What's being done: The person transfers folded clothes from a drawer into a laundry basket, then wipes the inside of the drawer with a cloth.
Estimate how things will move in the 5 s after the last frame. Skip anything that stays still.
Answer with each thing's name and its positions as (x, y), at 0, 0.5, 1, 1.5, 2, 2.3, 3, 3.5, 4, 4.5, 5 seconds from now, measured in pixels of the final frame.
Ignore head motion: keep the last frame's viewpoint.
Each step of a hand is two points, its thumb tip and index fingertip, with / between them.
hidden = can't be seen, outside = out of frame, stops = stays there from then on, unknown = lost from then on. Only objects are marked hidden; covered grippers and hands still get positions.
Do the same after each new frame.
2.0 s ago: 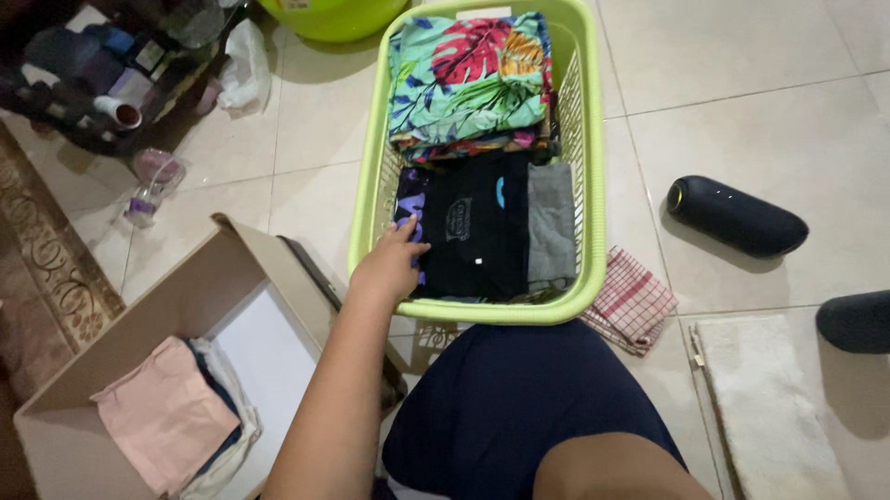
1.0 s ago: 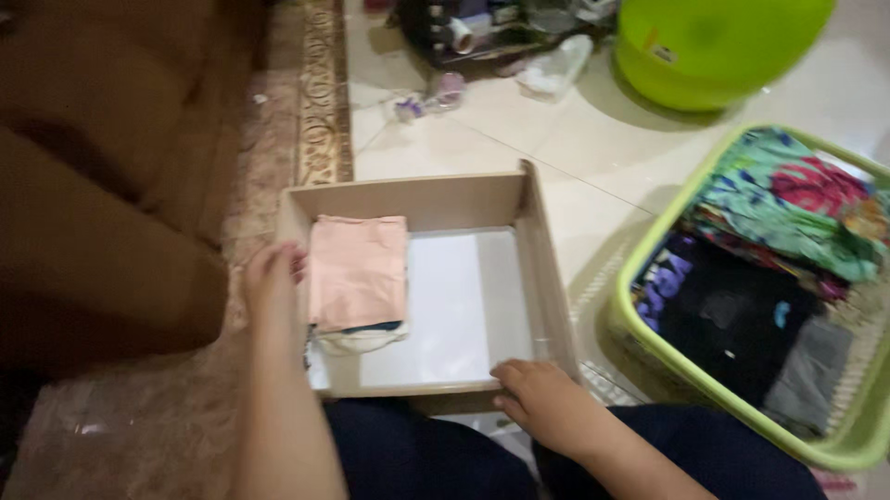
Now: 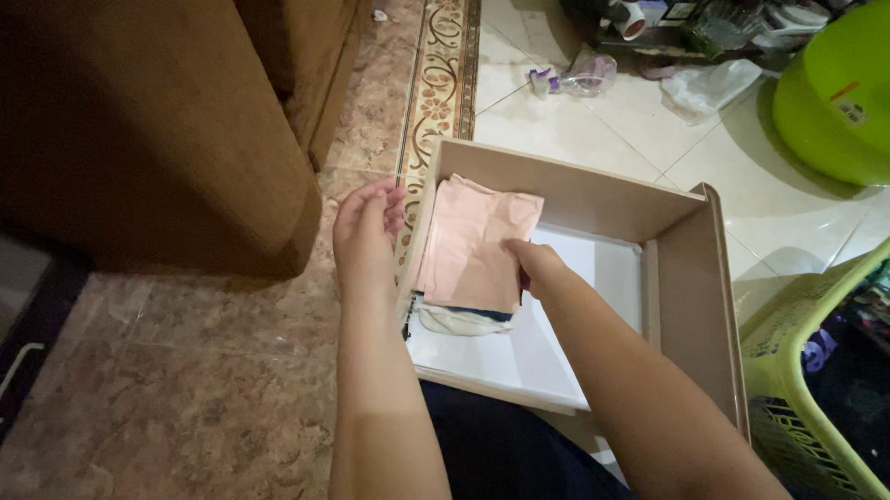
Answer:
folded pink garment: (477, 246) (491, 245) (780, 371) (758, 433) (876, 422) outside (876, 392) (866, 391) (864, 401) (873, 386) (873, 386)
left hand: (379, 196)/(388, 186) (402, 198)/(414, 192) (682, 299)/(692, 294) (697, 436)/(680, 350) (783, 424)/(763, 353) (848, 374)/(864, 313) (828, 383)/(849, 355) (817, 374)/(839, 353) (816, 400)/(838, 376) (797, 407)/(821, 377) (850, 396)/(865, 377)
right hand: (506, 241)/(508, 251) (514, 238)/(515, 215) (849, 381)/(828, 309) (823, 424)/(810, 353) outside outside (879, 434)/outside (885, 435)/(887, 390) outside (833, 455)/(861, 399) (812, 435)/(842, 390)

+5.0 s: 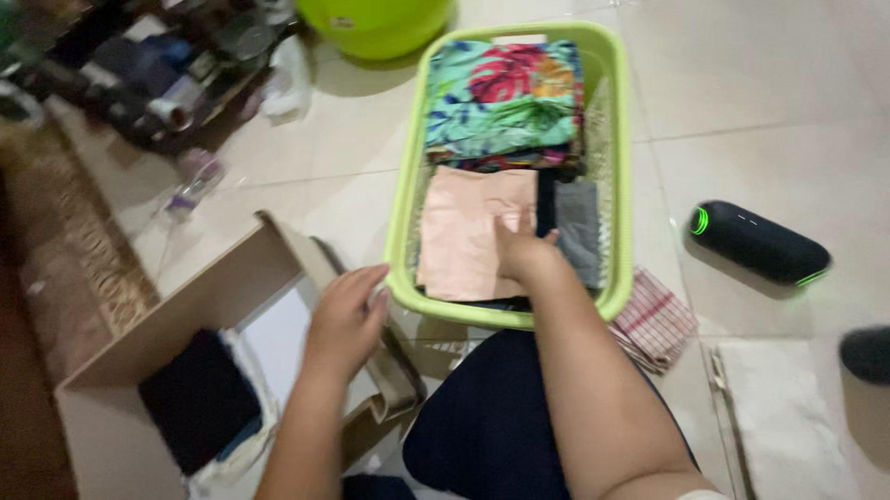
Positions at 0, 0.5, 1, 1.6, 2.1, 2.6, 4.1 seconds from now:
folded black garment: (199, 397) (199, 397) (199, 397) (199, 397) (183, 394) (137, 402) (370, 324)
left hand: (380, 298)/(380, 274) (73, 445)/(80, 431) (48, 489)/(53, 473) outside outside (87, 444)/(139, 415) (358, 375)/(361, 347)
right hand: (503, 272)/(497, 219) (437, 276)/(439, 233) (305, 351)/(291, 318) (222, 453)/(183, 417) (209, 408)/(201, 397) (152, 390)/(137, 376) (387, 281)/(378, 240)

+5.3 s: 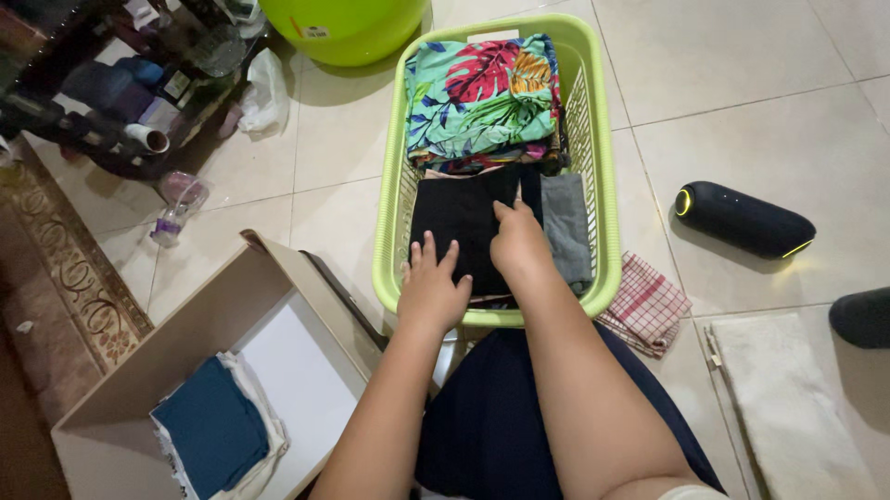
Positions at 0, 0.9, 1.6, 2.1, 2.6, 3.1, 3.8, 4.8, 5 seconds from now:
folded teal garment: (211, 425) (211, 425) (211, 425) (211, 425) (211, 425) (211, 425) (199, 423) (315, 388) (351, 356)
left hand: (469, 280)/(454, 240) (471, 304)/(456, 257) (201, 405)/(199, 389) outside outside outside outside (276, 425)/(273, 380) (333, 400)/(319, 360)
right hand: (506, 233)/(498, 200) (483, 256)/(501, 215) (465, 243)/(489, 205) (393, 340)/(377, 290) outside/(272, 493) (229, 368)/(254, 358) (204, 420)/(213, 401) (332, 372)/(323, 324) (368, 338)/(352, 295)

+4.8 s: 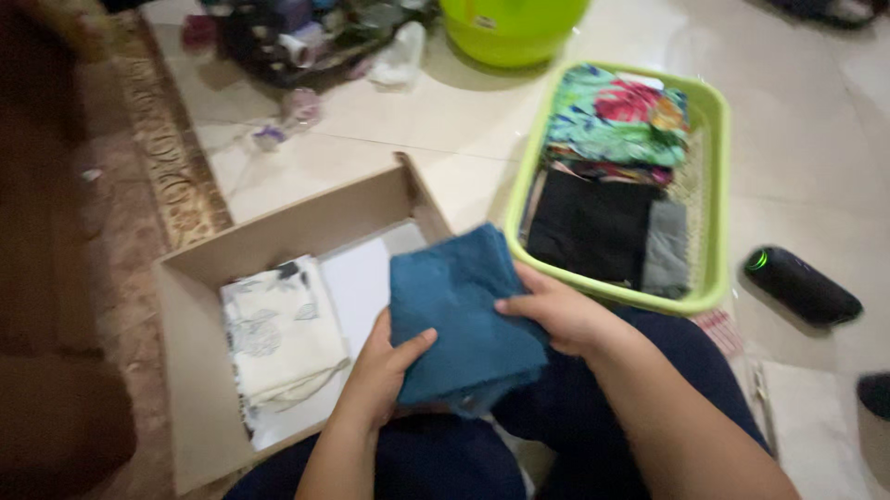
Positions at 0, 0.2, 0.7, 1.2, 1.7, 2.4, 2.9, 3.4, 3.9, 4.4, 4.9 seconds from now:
folded teal garment: (462, 319) (495, 304) (580, 235) (579, 236) (581, 224) stops
left hand: (434, 336)/(420, 300) (485, 334)/(461, 298) (554, 262)/(547, 212) (566, 267)/(564, 239) (440, 257)/(437, 223) (143, 344)/(140, 334) (98, 365)/(105, 346) (95, 364)/(105, 343) (112, 355)/(123, 335) (116, 349)/(128, 327) (123, 345)/(136, 324)
right hand: (499, 307)/(484, 265) (535, 289)/(517, 249) (622, 238)/(637, 207) (620, 252)/(627, 236) (574, 263)/(587, 221) (492, 264)/(488, 226) (310, 298)/(327, 299) (296, 332)/(308, 295) (303, 321)/(332, 304) (292, 324)/(289, 300) (303, 305)/(324, 320)

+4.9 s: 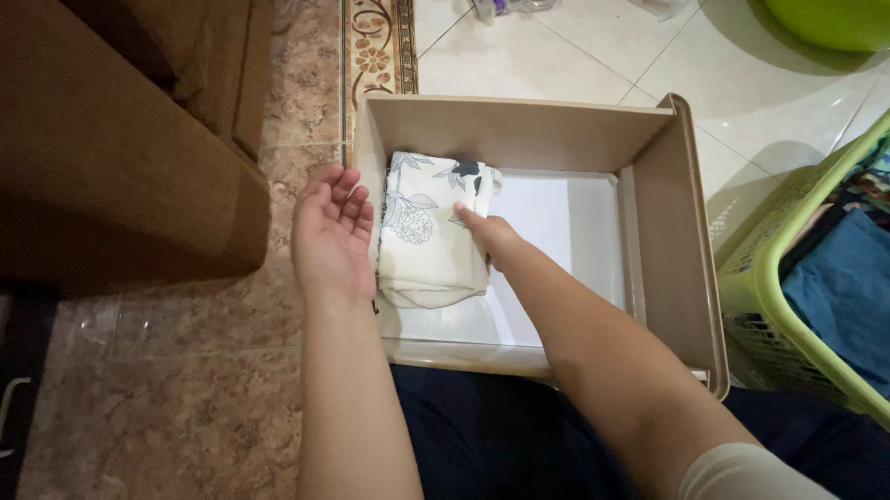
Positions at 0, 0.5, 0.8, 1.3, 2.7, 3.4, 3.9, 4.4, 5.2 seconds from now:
folded white floral garment: (435, 229) (428, 228) (429, 233) (554, 220) (837, 296) (846, 295) (889, 288) stops
left hand: (319, 191)/(334, 170) (324, 191)/(338, 169) (322, 192)/(337, 170) (296, 192)/(318, 176) (858, 378)/(872, 326) (783, 372)/(785, 338) (789, 385)/(786, 345) (412, 278)/(395, 264) (435, 252)/(400, 245)
right hand: (459, 211)/(466, 233) (446, 214)/(441, 216) (446, 220)/(443, 200) (630, 204)/(597, 190) outside outside (853, 318)/outside (585, 393)/(576, 338) (595, 334)/(597, 329)

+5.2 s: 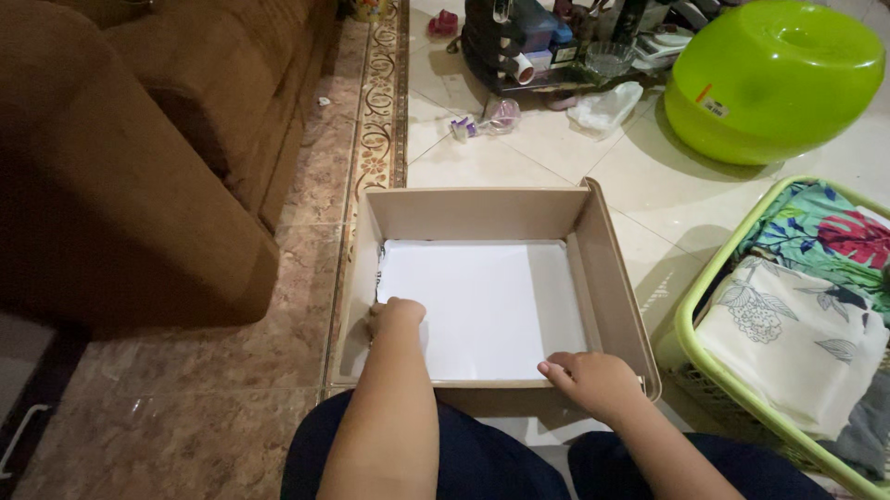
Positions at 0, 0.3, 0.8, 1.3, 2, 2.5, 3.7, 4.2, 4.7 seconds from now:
white paper liner sheet: (480, 308) (480, 308) (480, 308) (478, 309) (479, 314) (470, 270) outside hidden hidden
left hand: (419, 311)/(390, 307) (417, 312)/(386, 309) (417, 311)/(384, 308) (414, 310)/(389, 311) (406, 296)/(400, 298) (344, 283)/(348, 269) unknown
right hand: (545, 367)/(551, 371) (539, 365)/(545, 366) (564, 347)/(564, 320) (578, 343)/(588, 305) (562, 360)/(567, 328) (558, 383)/(578, 361) (614, 428)/(600, 398) outside outside

